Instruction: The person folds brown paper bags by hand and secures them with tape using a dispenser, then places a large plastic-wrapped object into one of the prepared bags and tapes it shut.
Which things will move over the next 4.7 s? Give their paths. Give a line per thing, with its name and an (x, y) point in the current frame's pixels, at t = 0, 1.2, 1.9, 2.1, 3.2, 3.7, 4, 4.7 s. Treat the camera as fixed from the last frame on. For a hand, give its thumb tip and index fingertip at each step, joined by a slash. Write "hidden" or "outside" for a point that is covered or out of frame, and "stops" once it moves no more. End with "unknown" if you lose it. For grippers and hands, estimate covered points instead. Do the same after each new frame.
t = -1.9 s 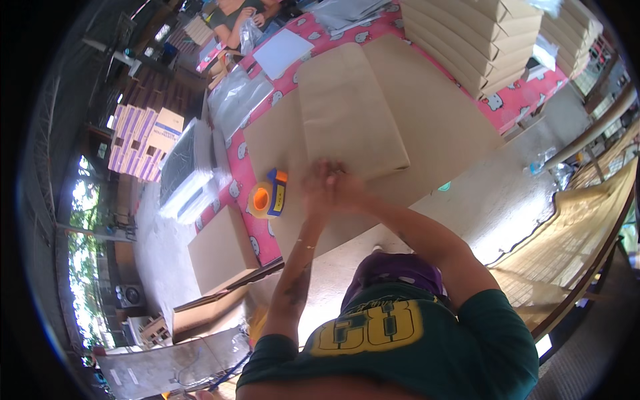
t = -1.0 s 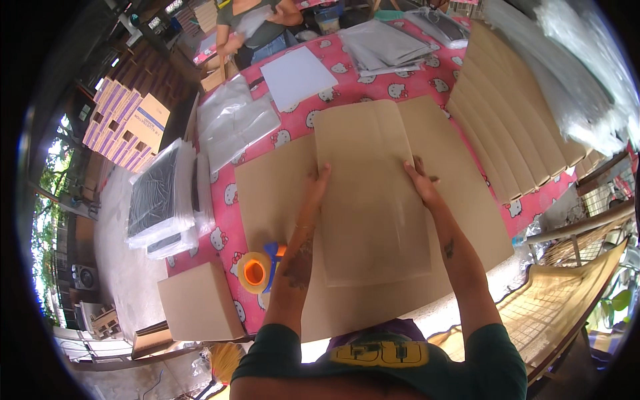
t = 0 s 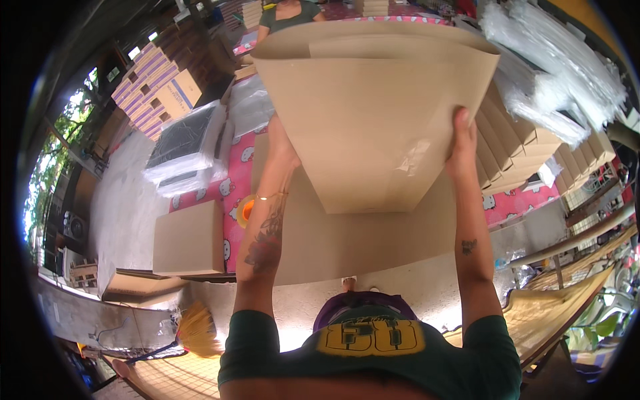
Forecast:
brown paper-wrapped package: (372, 128) (292, 131) (359, 114) (367, 88) (367, 179) (370, 182) (376, 185) (374, 184)
left hand: (293, 103)/(305, 99) (265, 177)/(226, 146) (321, 145)/(310, 114) (328, 111)/(318, 82) (357, 182)/(352, 163) (374, 175)/(362, 152) (362, 190)/(362, 174) (324, 196)/(325, 190)
right hand: (462, 107)/(453, 97) (349, 121)/(347, 113) (406, 145)/(410, 115) (405, 115)/(410, 88) (323, 258)/(330, 247) (313, 247)/(325, 234) (310, 241)/(329, 226) unknown

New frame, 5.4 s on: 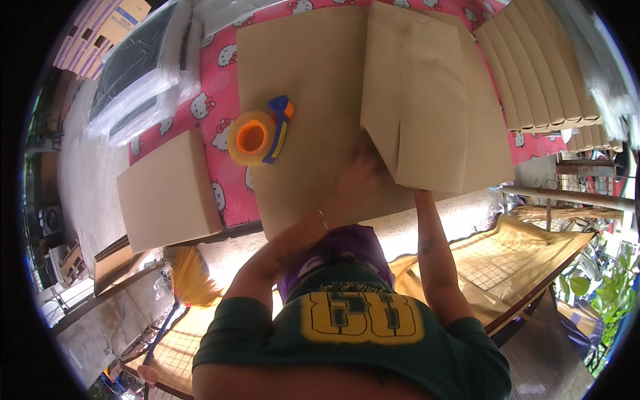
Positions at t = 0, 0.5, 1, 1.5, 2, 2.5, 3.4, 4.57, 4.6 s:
brown paper-wrapped package: (415, 98) (420, 97) (417, 93) (419, 90) (422, 88) stops
left hand: (382, 186)/(382, 177) (393, 198)/(389, 179) (448, 207)/(437, 177) (423, 189)/(420, 176) (445, 162)/(433, 141) (430, 161)/(421, 144) (403, 163)/(403, 156) (363, 112)/(363, 118) (366, 113)/(366, 119)

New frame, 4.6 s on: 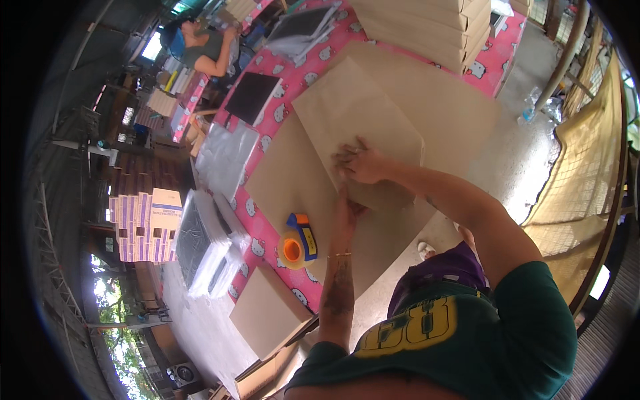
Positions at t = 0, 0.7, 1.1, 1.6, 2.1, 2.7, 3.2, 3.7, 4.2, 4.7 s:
left hand: (344, 186)/(355, 185) (411, 215)/(419, 221) (315, 96)/(301, 88) (326, 101)/(310, 92) (357, 142)/(337, 124) (379, 176)/(359, 155) (314, 91)/(301, 82) (327, 107)/(309, 98) (349, 143)/(328, 128) (364, 175)/(351, 154)
right hand: (342, 175)/(335, 169) (345, 173)/(336, 165) (318, 93)/(309, 83) (326, 103)/(315, 90) (357, 142)/(344, 123) (380, 174)/(370, 152) (322, 79)/(314, 66) (339, 105)/(327, 86) (373, 145)/(358, 119) (390, 158)/(376, 133)

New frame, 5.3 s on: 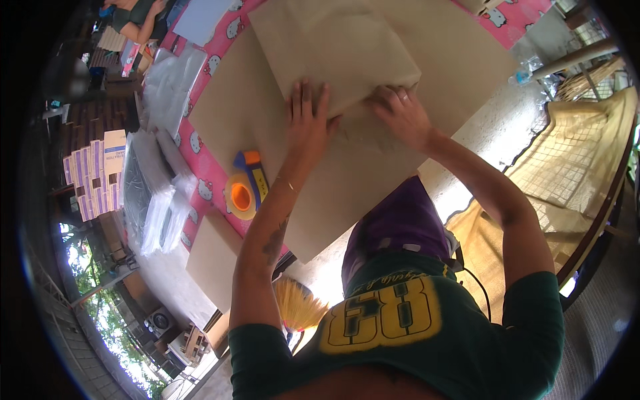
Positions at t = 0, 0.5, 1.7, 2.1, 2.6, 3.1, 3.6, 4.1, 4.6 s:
brown paper-wrapped package: (335, 55) (334, 54) (341, 38) (338, 43) (332, 57) (321, 51) (337, 54) (340, 43) (343, 40)
orange and blue tape dispenser: (246, 188) (246, 188) (246, 188) (246, 188) (246, 188) (246, 189) (363, 43) (334, 66) (263, 111)
left hand: (339, 116)/(326, 83) (356, 155)/(354, 120) (357, 97)/(353, 88) (348, 89)/(339, 85) (351, 82)/(339, 81) (264, 191)/(236, 181) (359, 28)/(369, 9) (350, 57)/(353, 42) (282, 108)/(279, 93)
right hand: (385, 116)/(366, 99) (387, 121)/(370, 104) (393, 86)/(382, 68) (364, 84)/(367, 73) (368, 87)/(402, 49) (360, 81)/(405, 49) (359, 79)/(414, 50) (362, 79)/(417, 52) (370, 77)/(419, 52)

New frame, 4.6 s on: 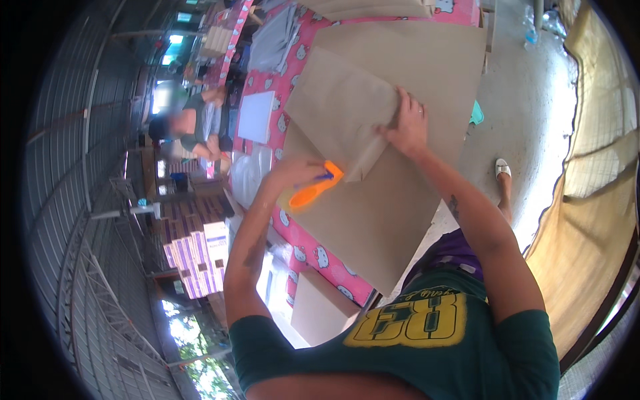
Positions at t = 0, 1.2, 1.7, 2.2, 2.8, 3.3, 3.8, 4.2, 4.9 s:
brown paper-wrapped package: (342, 112) (328, 116) (270, 143) (317, 155) (301, 333) (309, 334) (303, 330) (310, 325) (309, 328)
orange and blue tape dispenser: (311, 187) (295, 235) stops
left hand: (325, 180)/(322, 170) (343, 169)/(336, 162) (285, 215)/(246, 221) (356, 217)/(337, 221) (324, 351)/(334, 348) (328, 344)/(338, 343) (319, 362)/(323, 374) (316, 360)/(324, 357) (243, 304)/(243, 302)
right hand: (378, 128)/(401, 87) (388, 107)/(394, 88) (327, 50)/(322, 42) (348, 108)/(348, 95) (287, 313)/(288, 294) (300, 324)/(294, 306) (315, 303)/(307, 279) (322, 310)/(312, 285) (255, 281)/(254, 275)

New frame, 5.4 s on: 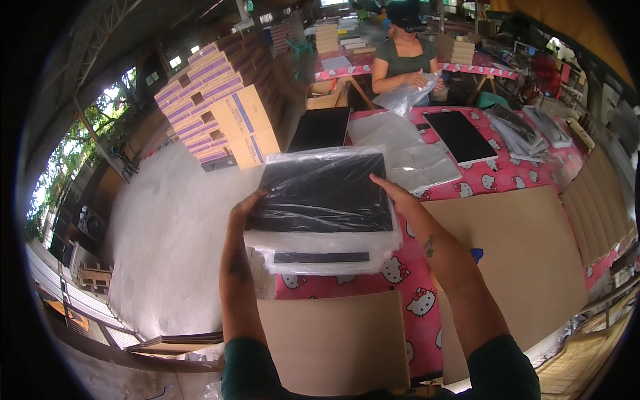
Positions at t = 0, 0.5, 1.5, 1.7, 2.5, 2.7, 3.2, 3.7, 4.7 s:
bundle of plastic-wrapped black panels: (322, 198) (353, 192) (546, 272) (558, 277) (568, 275) (566, 274) (566, 271) (569, 276) (564, 278)
left hand: (265, 196)/(263, 191) (279, 168)/(272, 163) (500, 303)/(493, 285) (487, 304)/(481, 287) (576, 238)/(569, 214) (601, 215)/(596, 183) (611, 220)/(605, 184) (569, 285)/(574, 244) (567, 283)/(571, 253)
right hand: (372, 172)/(368, 182) (421, 179)/(404, 187) (579, 282)/(576, 262) (613, 274)/(615, 234) (574, 281)/(579, 241) (574, 281)/(580, 241) (573, 279)/(579, 244) (579, 286)/(580, 242) (591, 249)/(601, 219)

